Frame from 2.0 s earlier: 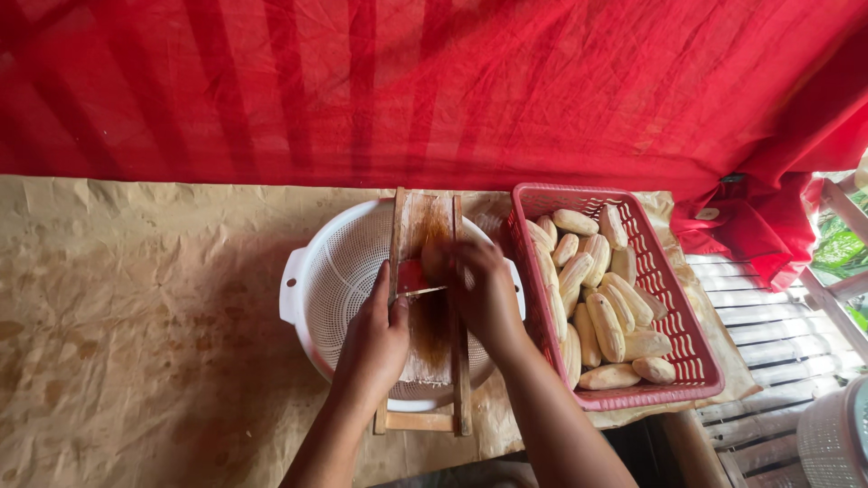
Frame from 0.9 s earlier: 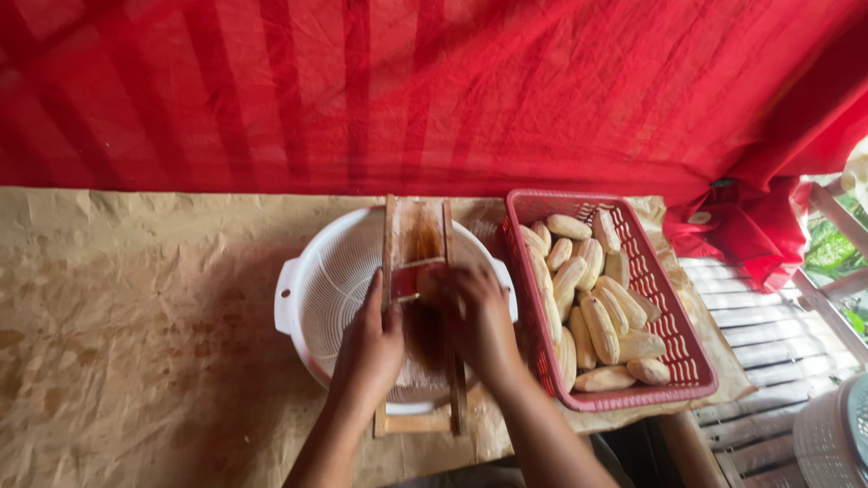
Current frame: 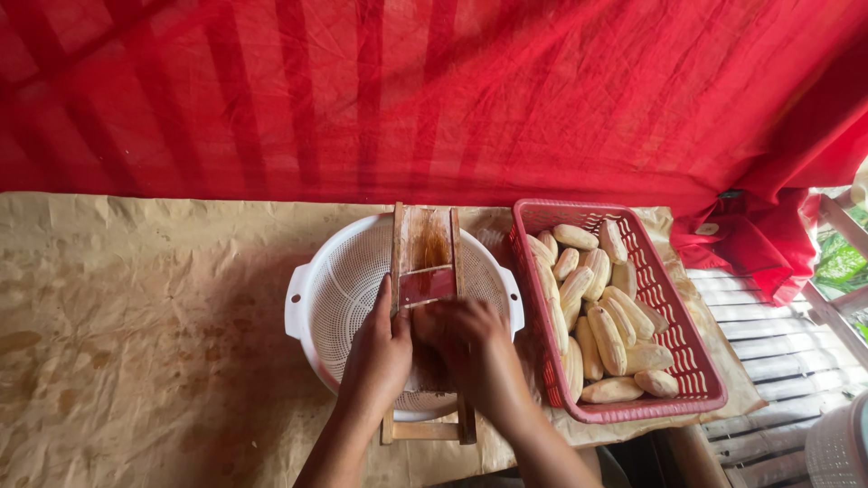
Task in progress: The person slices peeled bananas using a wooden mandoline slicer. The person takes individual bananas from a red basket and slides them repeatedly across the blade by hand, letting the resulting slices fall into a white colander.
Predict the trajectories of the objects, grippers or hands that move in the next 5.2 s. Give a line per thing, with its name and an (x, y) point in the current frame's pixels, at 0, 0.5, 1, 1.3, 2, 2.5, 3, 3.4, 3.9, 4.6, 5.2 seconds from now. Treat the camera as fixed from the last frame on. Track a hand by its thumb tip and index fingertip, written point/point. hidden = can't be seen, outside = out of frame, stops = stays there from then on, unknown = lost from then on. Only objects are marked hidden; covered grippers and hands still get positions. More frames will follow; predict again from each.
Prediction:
short peeled banana piece: (425, 323) (437, 277) (440, 250) (432, 326) (439, 272) (431, 289) (434, 342) (437, 272) (438, 270) (439, 276) (439, 293)
right hand: (437, 340)/(430, 314) (440, 286)/(436, 263) (441, 257)/(448, 232) (441, 338)/(440, 307) (442, 280)/(447, 255) (440, 301)/(442, 274) (440, 358)/(439, 328) (440, 281)/(446, 255) (439, 278)/(445, 254) (440, 281)/(445, 260) (437, 305)/(443, 282)

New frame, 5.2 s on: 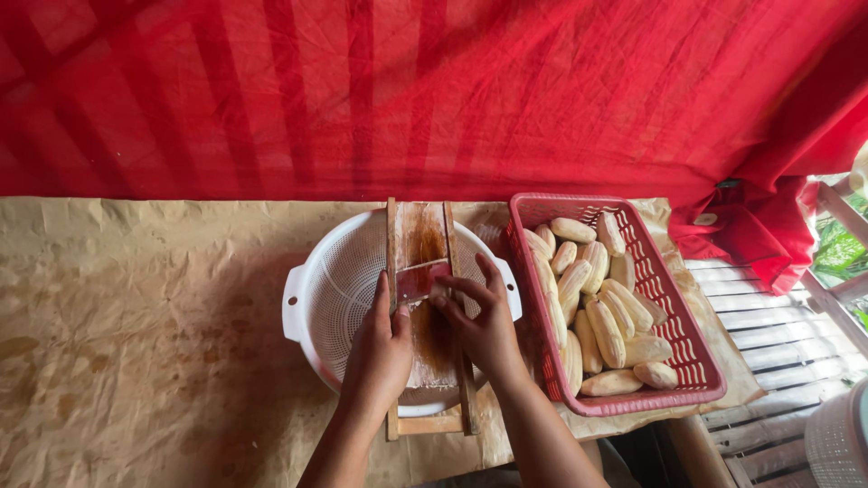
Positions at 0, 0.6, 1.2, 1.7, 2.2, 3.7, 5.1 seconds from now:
short peeled banana piece: (438, 289) (432, 303) (431, 304) (430, 306) (433, 283) (438, 302) hidden
right hand: (436, 301)/(442, 278) (431, 309)/(439, 287) (430, 311)/(435, 289) (429, 311)/(428, 293) (433, 290)/(431, 273) (439, 306)/(441, 295) (607, 225)/(619, 218)

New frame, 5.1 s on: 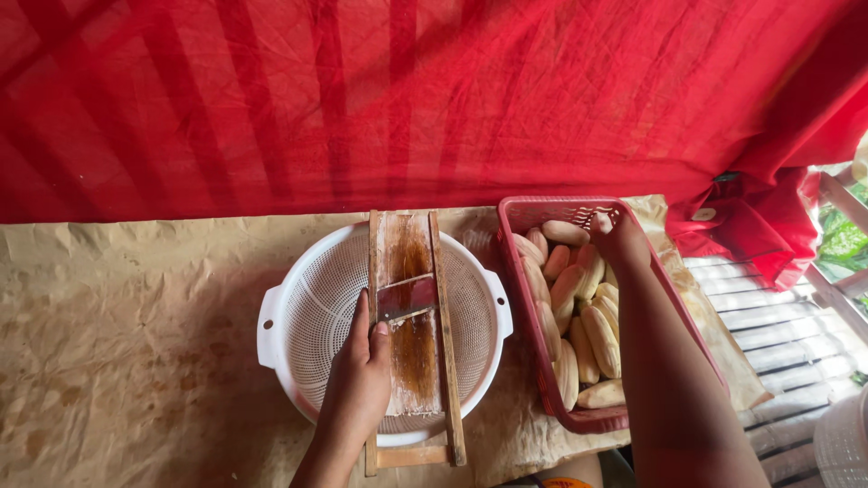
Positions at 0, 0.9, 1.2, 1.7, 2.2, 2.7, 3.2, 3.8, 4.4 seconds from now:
whole peeled banana: (604, 225) (440, 326) (438, 234) (442, 253) (438, 274) (436, 314) (437, 334) (438, 295) (434, 269)
right hand: (595, 223)/(607, 215) (435, 347)/(454, 273) (428, 248)/(459, 198) (435, 266)/(462, 215) (430, 287)/(460, 230) (432, 335)/(460, 269) (430, 349)/(455, 285) (431, 308)/(458, 253) (426, 279)/(453, 228)

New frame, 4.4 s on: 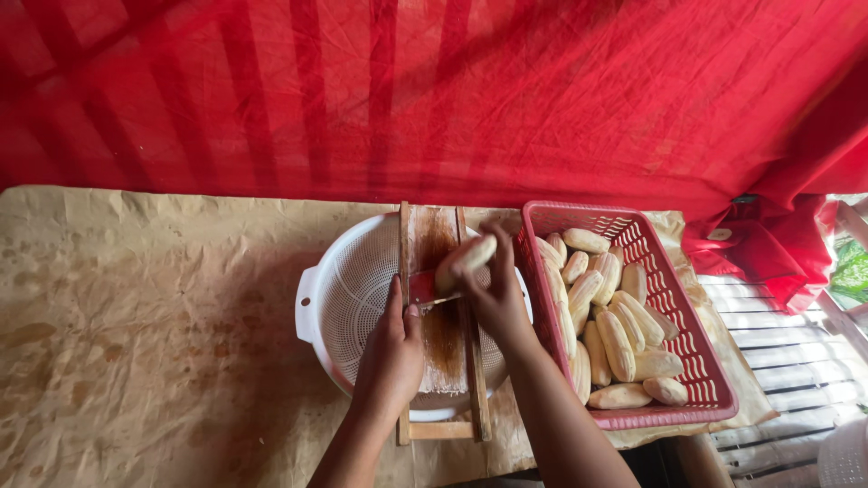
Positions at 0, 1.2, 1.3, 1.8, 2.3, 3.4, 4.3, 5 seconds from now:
whole peeled banana: (465, 263) (462, 292) (463, 305) (452, 251) (458, 312) (460, 348) (453, 271) (456, 336)
left hand: (412, 311)/(390, 283) (416, 308)/(394, 276) (412, 306)/(393, 276) (414, 308)/(397, 275) (415, 307)/(394, 273) (416, 307)/(395, 274) (419, 307)/(403, 269) (415, 313)/(392, 276)
right hand: (456, 272)/(485, 226) (445, 299)/(479, 269) (462, 314)/(472, 284) (446, 256)/(456, 236) (461, 332)/(457, 289) (459, 365)/(445, 330) (451, 287)/(444, 258) (451, 362)/(444, 321)

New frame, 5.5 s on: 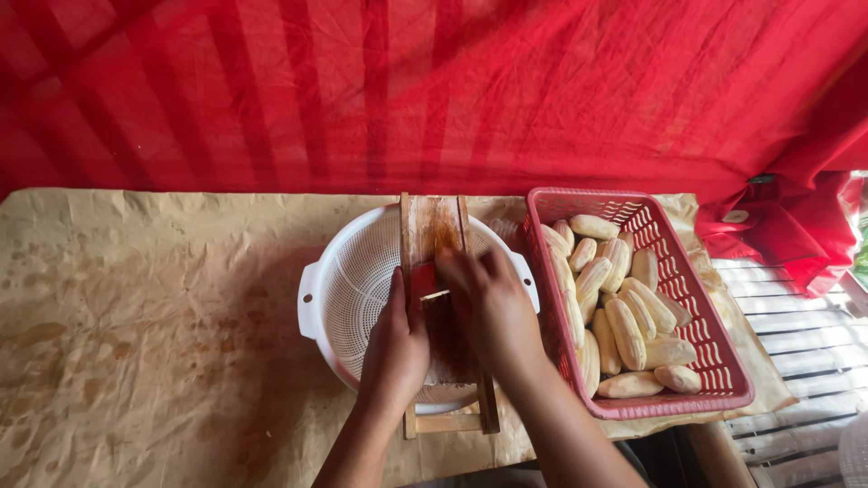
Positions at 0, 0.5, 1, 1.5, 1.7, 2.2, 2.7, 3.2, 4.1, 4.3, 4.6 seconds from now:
whole peeled banana: (453, 267) (443, 252) (446, 231) (454, 262) (454, 254) (448, 225) (449, 232) (451, 278) (453, 280) (458, 341) (446, 242)
right hand: (455, 289)/(446, 254) (441, 263)/(436, 249) (453, 240)/(442, 225) (456, 277)/(444, 248) (456, 266)/(452, 240) (452, 233)/(443, 218) (452, 244)/(447, 227) (452, 303)/(446, 279) (456, 302)/(449, 273) (460, 362)/(452, 327) (452, 254)/(448, 228)

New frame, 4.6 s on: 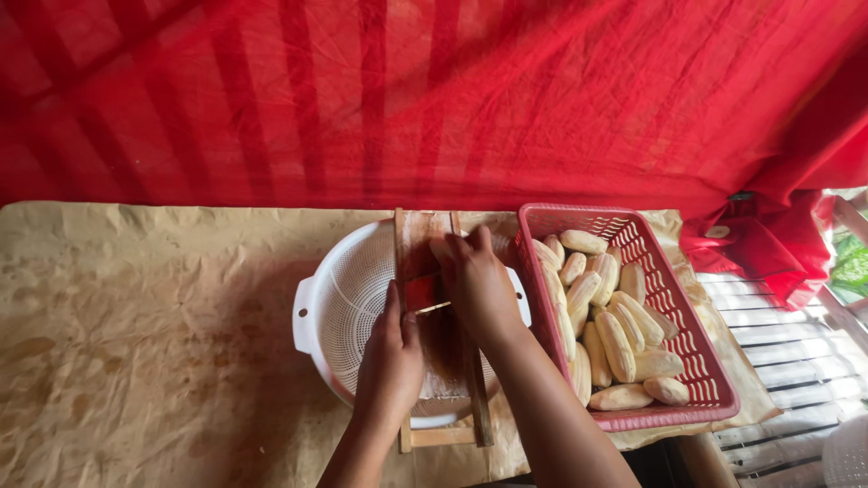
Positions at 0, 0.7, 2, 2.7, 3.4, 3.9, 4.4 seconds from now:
whole peeled banana: (442, 251) (450, 293) (453, 365) (445, 291) (441, 255) (447, 282) (453, 330)
right hand: (448, 262)/(444, 237) (456, 328)/(446, 295) (451, 379)/(440, 345) (442, 314)/(437, 290) (443, 271)/(446, 245) (453, 304)/(450, 264) (455, 363)/(452, 318)

